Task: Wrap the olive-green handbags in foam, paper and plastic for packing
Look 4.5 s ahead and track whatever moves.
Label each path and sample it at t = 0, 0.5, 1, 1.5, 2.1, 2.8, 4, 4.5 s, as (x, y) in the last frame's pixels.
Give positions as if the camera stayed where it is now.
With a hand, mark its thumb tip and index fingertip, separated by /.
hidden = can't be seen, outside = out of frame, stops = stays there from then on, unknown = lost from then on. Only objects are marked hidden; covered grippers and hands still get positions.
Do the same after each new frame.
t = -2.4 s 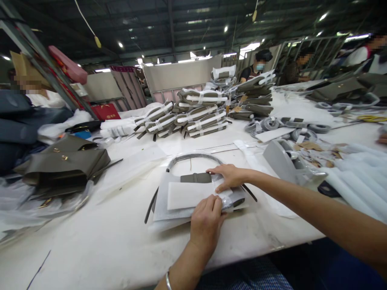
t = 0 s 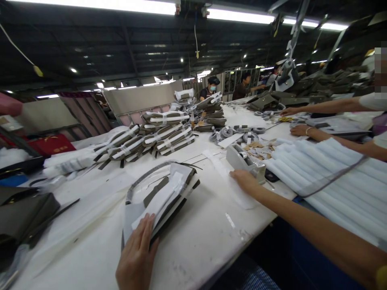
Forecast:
olive-green handbag wrapped in foam and paper: (163, 201) (162, 203) (162, 204) (162, 203) (156, 202) (186, 207) (196, 222) (202, 215)
clear plastic strip: hidden hidden (237, 183) (235, 182) (214, 272) (197, 272) (169, 199) (174, 229)
left hand: (153, 236)/(150, 217) (152, 237)/(149, 219) (152, 237)/(150, 219) (151, 237)/(150, 219) (146, 235)/(140, 218) (173, 244)/(180, 226) (192, 257)/(200, 239) (194, 257)/(198, 238)
right hand: (233, 177)/(231, 178) (230, 177)/(232, 177) (231, 177)/(229, 177) (231, 181)/(229, 181) (200, 240)/(192, 212) (207, 262)/(191, 259) (161, 203)/(164, 198) (185, 232)/(177, 239)

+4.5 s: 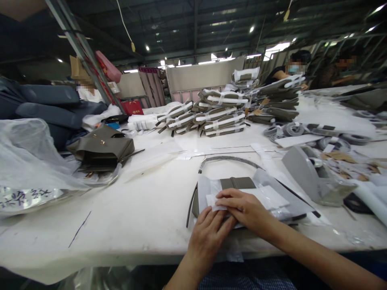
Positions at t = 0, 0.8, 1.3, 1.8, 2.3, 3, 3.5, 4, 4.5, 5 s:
clear plastic strip: (215, 197) (221, 214) (217, 202) (218, 205) (217, 205) (224, 231) (226, 238) (230, 246) (231, 232) (222, 211)
left hand: (228, 228)/(236, 216) (224, 225)/(225, 209) (222, 225)/(230, 212) (225, 229)/(232, 217) (224, 228)/(233, 217) (228, 231)/(233, 216) (227, 230)/(233, 214) (223, 229)/(231, 214) (224, 233)/(233, 217) (223, 234)/(227, 228)
right hand: (225, 205)/(216, 206) (236, 229)/(225, 230) (216, 187)/(213, 185) (216, 190)/(211, 185) (218, 195)/(212, 191) (234, 251)/(228, 247) (244, 266)/(233, 259) (249, 273)/(234, 267) (247, 243)/(234, 242) (230, 213)/(226, 216)

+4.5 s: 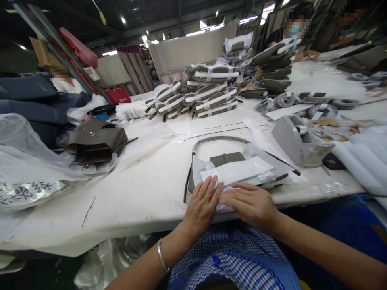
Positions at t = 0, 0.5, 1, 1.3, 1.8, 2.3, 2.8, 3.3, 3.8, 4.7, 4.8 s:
olive-green handbag wrapped in foam and paper: (235, 172) (231, 170) (231, 171) (233, 171) (231, 173) (230, 173) (230, 172) (229, 172) (228, 174) (225, 175) (223, 175)
clear plastic strip: (219, 196) (212, 182) (211, 180) (215, 179) (215, 181) (215, 181) (215, 181) (215, 184) (212, 184) (207, 182) (206, 182)
piece of clear tape: hidden hidden hidden hidden (315, 137) (315, 129) (326, 162) (321, 181) (223, 206) (214, 193) (214, 194)
left hand: (214, 199)/(222, 185) (213, 199)/(217, 194) (213, 202)/(218, 192) (214, 199)/(217, 188) (213, 198)/(218, 189) (212, 197)/(218, 189) (211, 198)/(218, 189) (211, 198)/(216, 187) (208, 207)/(214, 182) (215, 194)/(211, 178) (215, 195)/(211, 178)
right hand: (231, 201)/(220, 202) (218, 182)/(216, 185) (215, 181)/(217, 182) (224, 175)/(220, 175) (313, 124)/(317, 135) (326, 121)/(323, 126) (331, 162)/(331, 162) (336, 187)/(325, 181) (235, 212)/(239, 214) (221, 193)/(222, 198) (222, 194)/(224, 202)

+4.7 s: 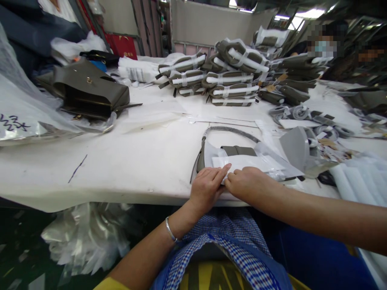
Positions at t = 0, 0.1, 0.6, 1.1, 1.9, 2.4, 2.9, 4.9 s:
piece of clear tape: (226, 180) (226, 181) (226, 175) (228, 172) (228, 174) (225, 175) (232, 175) hidden
left hand: (226, 181)/(229, 165) (227, 182)/(230, 165) (229, 185)/(227, 165) (230, 185)/(228, 174) (225, 182)/(225, 169) (221, 183)/(228, 168) (219, 172)/(219, 156) unknown
right hand: (235, 181)/(232, 186) (236, 182)/(235, 190) (237, 168)/(234, 171) (227, 165)/(224, 162) (233, 176)/(236, 171) (231, 181)/(230, 176) (276, 167)/(273, 156) (369, 109)/(352, 114)

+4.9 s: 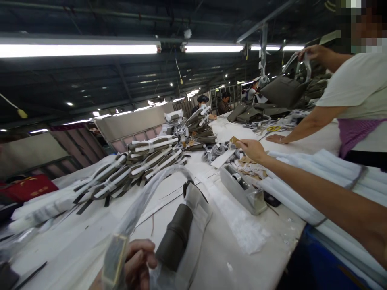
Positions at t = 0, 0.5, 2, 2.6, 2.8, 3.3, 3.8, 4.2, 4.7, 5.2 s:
brown hang tag with string: (235, 141) (204, 187) (194, 247) (206, 249) (200, 262) (200, 241) (198, 234) (202, 239) (213, 230) hidden
right hand: (238, 143)/(237, 146) (211, 192)/(207, 192) (226, 214)/(223, 197) (207, 228)/(201, 225) (221, 220)/(216, 224) (247, 182)/(244, 187) (212, 217)/(206, 199) (198, 220)/(196, 219) (208, 203)/(204, 204) (202, 209)/(200, 211)

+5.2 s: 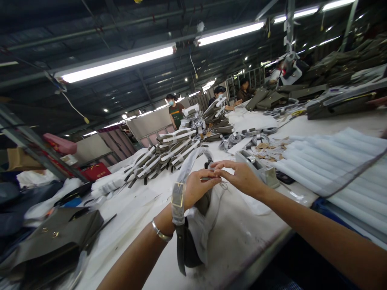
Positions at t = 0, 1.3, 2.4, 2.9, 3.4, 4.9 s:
olive-green handbag wrapped in foam and paper: (198, 222) (201, 219) (195, 218) (181, 229) (176, 236) hidden
left hand: (222, 180)/(222, 177) (212, 171)/(213, 179) (179, 176)/(178, 177) (137, 228)/(132, 223) (157, 238)/(151, 215) unknown
right hand: (216, 170)/(215, 174) (228, 181)/(225, 179) (206, 196)/(201, 191) (184, 217)/(184, 216) (163, 219)/(142, 203) (217, 146)/(218, 145)

